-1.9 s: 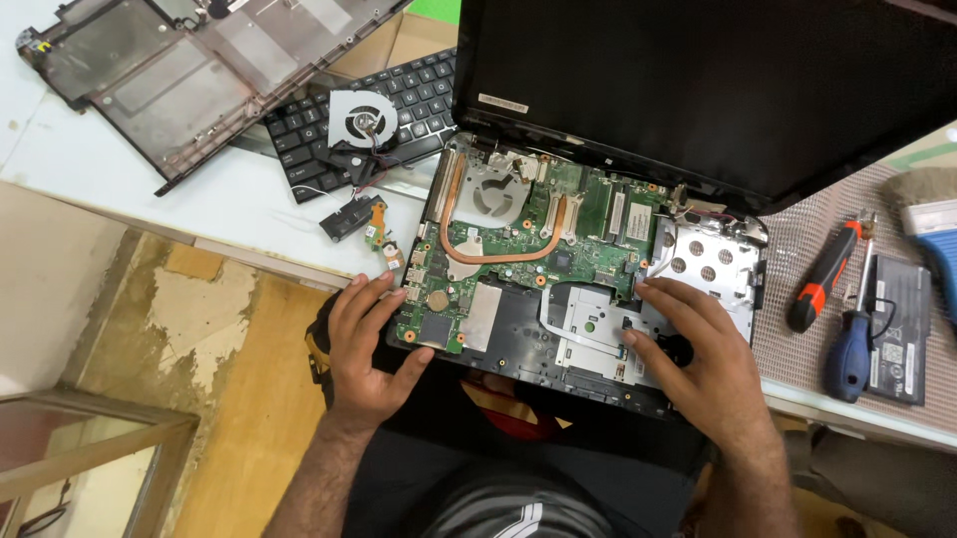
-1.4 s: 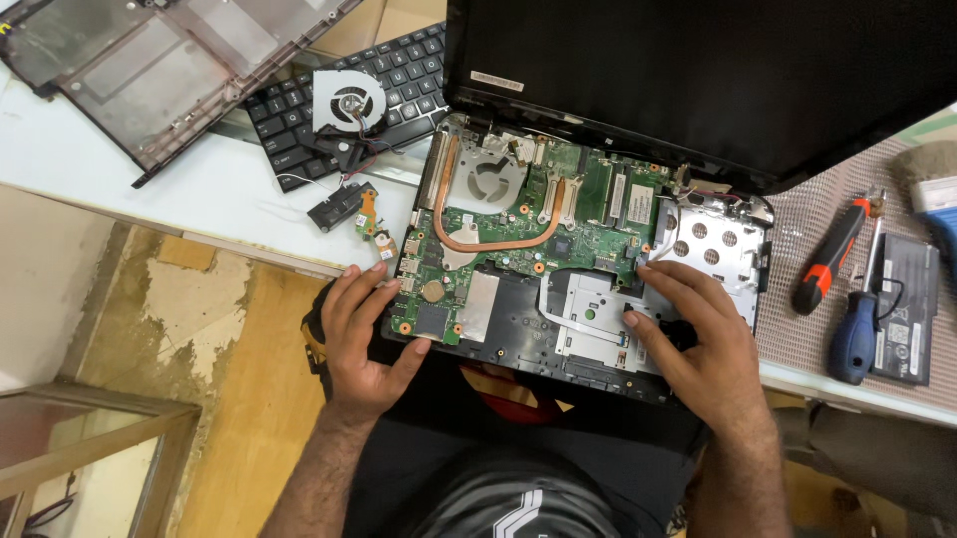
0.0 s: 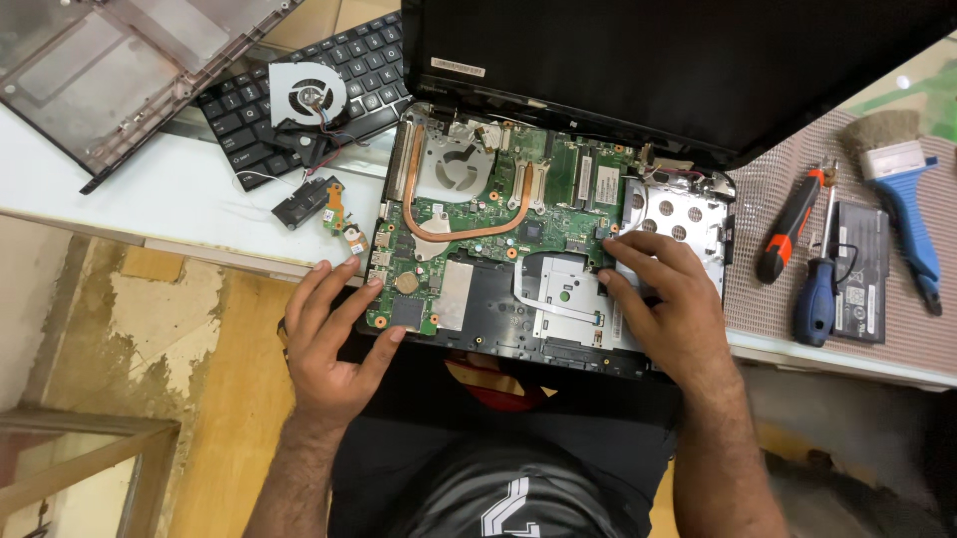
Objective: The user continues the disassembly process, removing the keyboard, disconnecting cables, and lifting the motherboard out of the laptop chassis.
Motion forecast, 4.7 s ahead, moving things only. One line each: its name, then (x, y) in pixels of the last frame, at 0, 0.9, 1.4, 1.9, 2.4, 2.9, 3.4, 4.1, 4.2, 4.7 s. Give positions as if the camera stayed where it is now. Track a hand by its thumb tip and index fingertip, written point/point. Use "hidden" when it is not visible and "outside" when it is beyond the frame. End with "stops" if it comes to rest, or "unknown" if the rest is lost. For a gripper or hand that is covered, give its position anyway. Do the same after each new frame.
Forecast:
left hand: (407, 332)/(380, 291) (408, 333)/(382, 290) (404, 334)/(379, 285) (405, 332)/(381, 288) (405, 332)/(381, 286) (430, 316)/(403, 265) (563, 289)/(523, 196) (594, 288)/(540, 187) (588, 288)/(535, 217) (576, 288)/(526, 217)
right hand: (608, 280)/(609, 251) (612, 278)/(610, 256) (613, 277)/(620, 250) (612, 271)/(615, 251) (613, 275)/(619, 249) (641, 308)/(648, 276) (743, 362)/(727, 346) (788, 380)/(725, 354) (787, 380)/(724, 354) (795, 369)/(732, 352)

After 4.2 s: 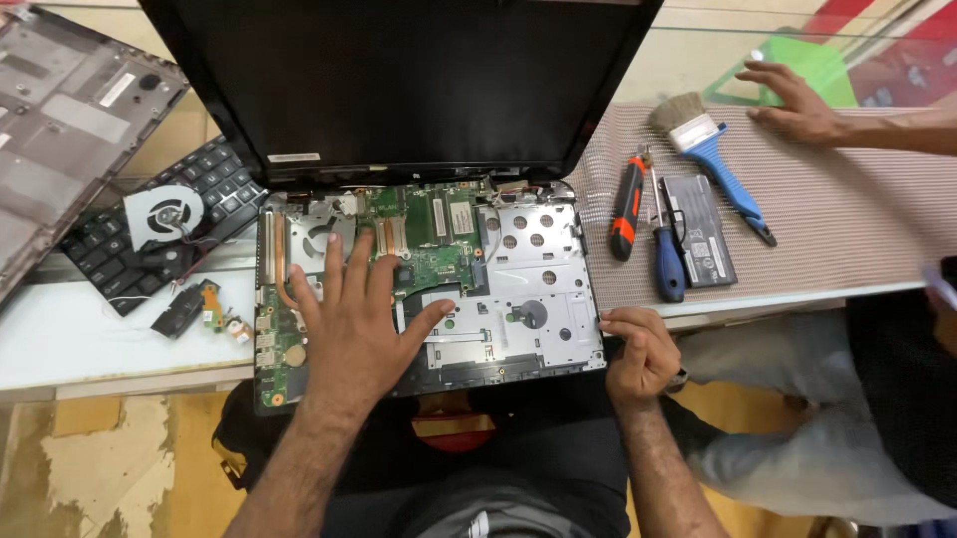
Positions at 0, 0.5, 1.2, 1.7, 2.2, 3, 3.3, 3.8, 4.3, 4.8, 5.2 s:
right hand: (645, 344)/(601, 336) (650, 332)/(609, 333) (647, 327)/(609, 335) (648, 321)/(612, 336) (600, 270)/(597, 304) (588, 270)/(585, 298) stops

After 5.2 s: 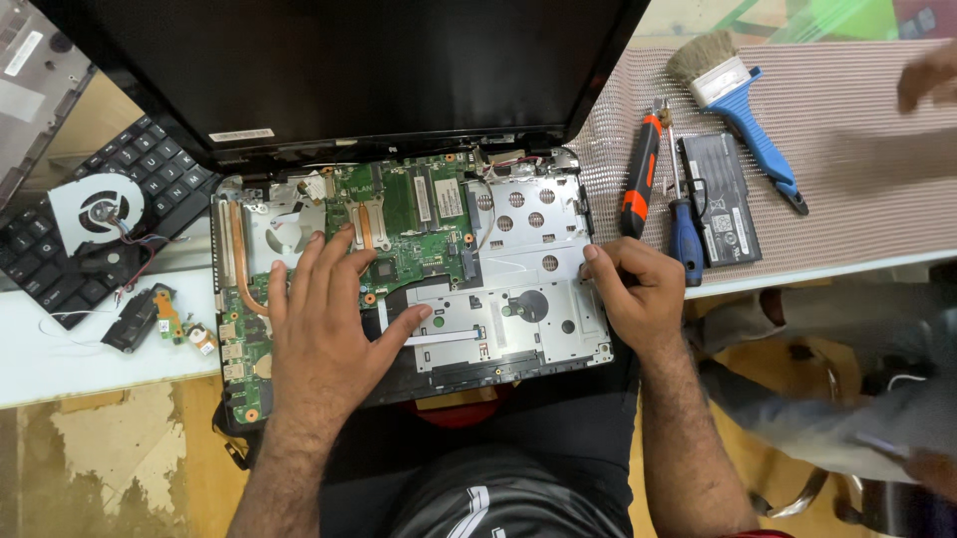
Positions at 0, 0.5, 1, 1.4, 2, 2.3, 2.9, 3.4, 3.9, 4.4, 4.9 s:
left hand: (425, 321)/(370, 264) (426, 321)/(369, 264) (426, 319)/(370, 263) (432, 317)/(370, 264) (416, 321)/(365, 279) (414, 317)/(364, 277) (413, 314)/(362, 276) (420, 318)/(366, 269) (427, 314)/(376, 271) (427, 314)/(373, 272) (468, 333)/(399, 255)

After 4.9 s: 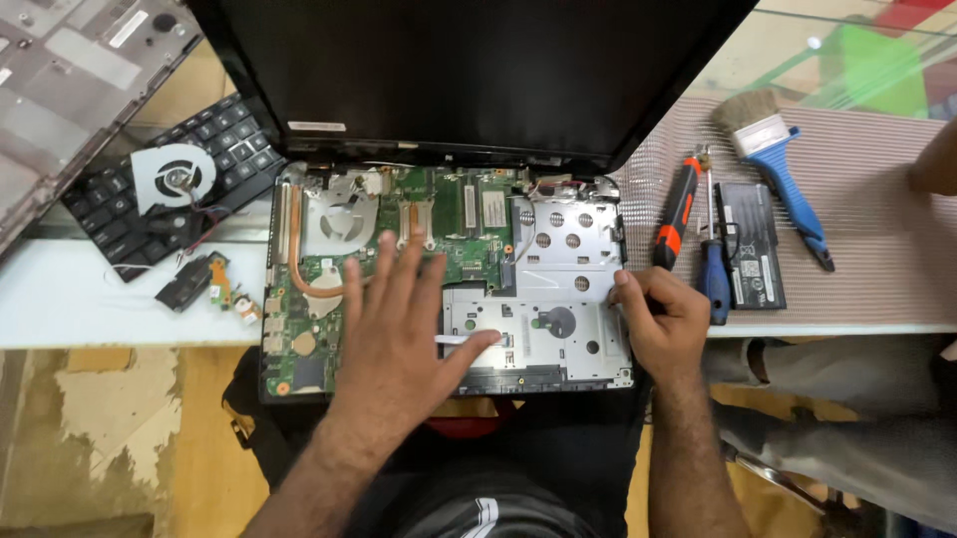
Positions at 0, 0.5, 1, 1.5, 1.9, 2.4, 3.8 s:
left hand: (498, 343)/(442, 260) (503, 412)/(453, 329) (392, 376)/(332, 296) (621, 422)/(562, 309) (618, 415)/(570, 307) (616, 410)/(571, 307) (330, 404)/(271, 326)
right hand: (623, 281)/(618, 309) (453, 445)/(459, 311) (368, 376)/(380, 270) (556, 296)/(586, 230) (552, 303)/(580, 241) (559, 301)/(579, 240) (501, 311)/(490, 255)

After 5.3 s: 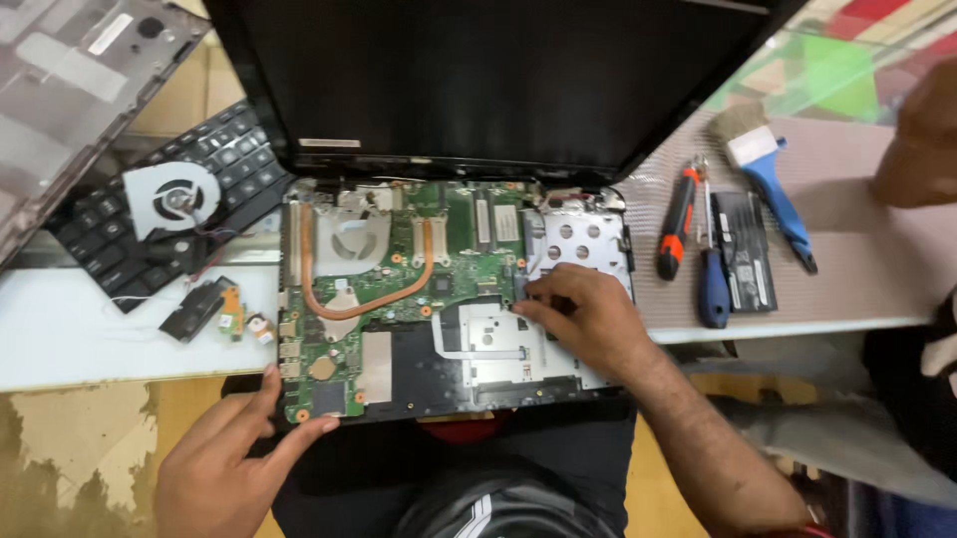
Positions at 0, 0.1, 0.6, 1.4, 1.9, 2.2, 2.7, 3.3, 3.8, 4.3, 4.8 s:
left hand: (328, 435)/(284, 376) (326, 428)/(279, 370) (308, 445)/(287, 376) (537, 340)/(526, 277) (565, 233)/(572, 197) (569, 205)/(557, 205) (602, 210)/(591, 207) (565, 297)/(563, 263) (290, 186)/(266, 128) (300, 156)/(283, 117) (300, 160)/(280, 157)
right hand: (519, 318)/(528, 305) (518, 313)/(529, 298) (652, 269)/(658, 246) (645, 272)/(658, 238) (647, 271)/(656, 240) (648, 269)/(657, 239) (649, 267)/(659, 238) (678, 229)/(699, 178) (635, 146)/(650, 145) (647, 148)/(659, 154) (726, 214)/(685, 173)

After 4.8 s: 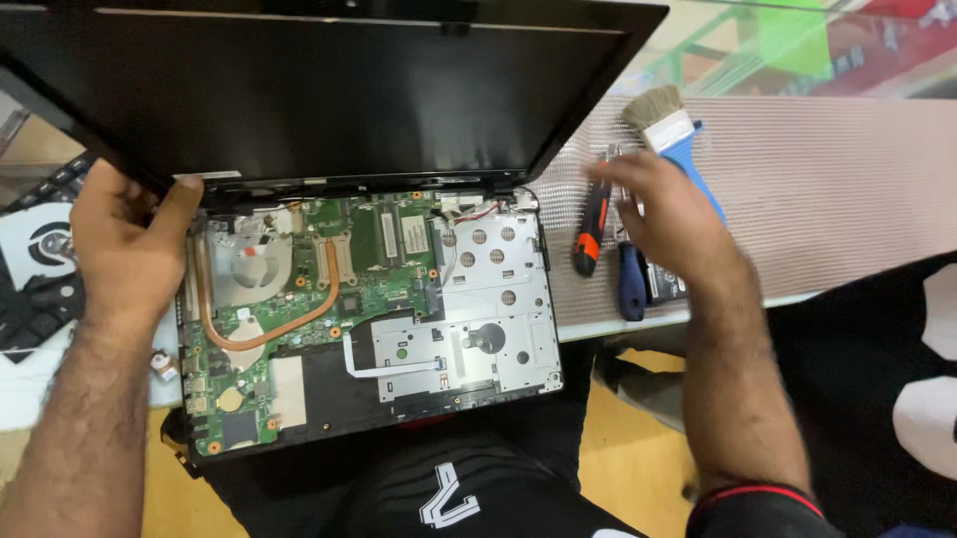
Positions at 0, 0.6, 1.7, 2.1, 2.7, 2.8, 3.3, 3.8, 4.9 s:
blue-handled screwdriver: (631, 266) (637, 259) (678, 334) (516, 320) outside outside outside outside outside
left hand: (192, 185)/(167, 184) (105, 232)/(75, 187) (584, 291)/(578, 247) (217, 293)/(248, 276) (174, 228)/(186, 210) (174, 227)/(187, 209) (179, 222)/(192, 208) (106, 223)/(78, 156) (167, 192)/(127, 175)
right hand: (629, 215)/(588, 176) (617, 291)/(645, 253) (703, 359)/(691, 316) (565, 284)/(605, 240) (42, 172)/(6, 104) (44, 171)/(8, 104) (62, 168)/(27, 115) (125, 159)/(80, 100) (11, 185)/(102, 116)

